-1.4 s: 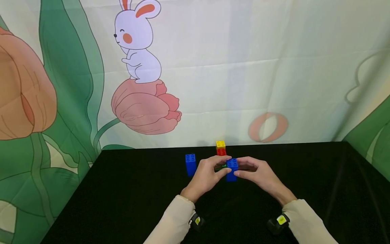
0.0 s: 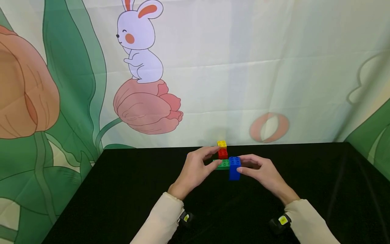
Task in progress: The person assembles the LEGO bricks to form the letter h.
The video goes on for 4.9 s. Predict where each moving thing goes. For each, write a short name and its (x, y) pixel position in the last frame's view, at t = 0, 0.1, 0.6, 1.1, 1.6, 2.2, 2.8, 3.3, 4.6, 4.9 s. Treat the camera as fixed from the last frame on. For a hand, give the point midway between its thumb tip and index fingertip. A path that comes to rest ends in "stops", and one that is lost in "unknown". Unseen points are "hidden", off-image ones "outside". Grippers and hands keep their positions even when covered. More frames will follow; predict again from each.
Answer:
blue LEGO brick stack: (235, 168) (236, 167) (241, 165) (244, 165) (245, 165) (241, 166) (239, 167) stops
blue LEGO brick stack: (192, 164) (192, 164) (192, 164) (192, 164) (192, 164) (192, 164) (192, 164) (193, 164) (207, 164) (212, 164)
left hand: (219, 152) (216, 151) (203, 148) (198, 149) (193, 149) (191, 155) (192, 156) (192, 156) (206, 155) (210, 155)
right hand: (235, 159) (236, 159) (241, 156) (243, 156) (244, 156) (241, 158) (240, 159) stops

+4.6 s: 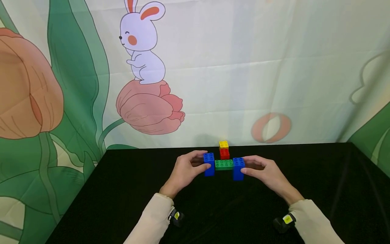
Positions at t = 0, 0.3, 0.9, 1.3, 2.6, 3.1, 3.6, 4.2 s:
blue LEGO brick stack: (209, 164) (214, 164) (220, 166) (223, 168) stops
left hand: (208, 155) (212, 155) (218, 157) (221, 159) (223, 160) (223, 160) (223, 160) (211, 151)

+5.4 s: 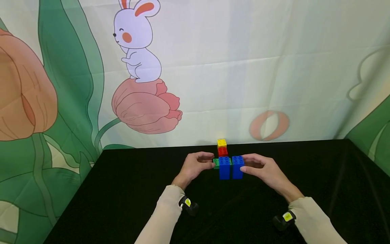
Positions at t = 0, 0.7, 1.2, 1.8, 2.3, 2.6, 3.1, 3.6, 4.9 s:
long green LEGO brick: (216, 163) (217, 163) (217, 162) (218, 158) (219, 150) (220, 149) (223, 150) (227, 153) (229, 156)
left hand: (213, 157) (213, 159) (213, 158) (212, 155) (210, 148) (210, 147) (214, 148) (217, 151) (218, 153)

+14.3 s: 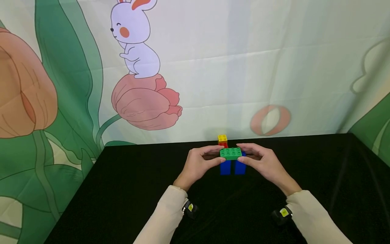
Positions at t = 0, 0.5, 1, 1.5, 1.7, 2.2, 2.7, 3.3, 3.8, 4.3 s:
left hand: (222, 151) (221, 150) (220, 145) (216, 140) (215, 140) (216, 141) (217, 142) stops

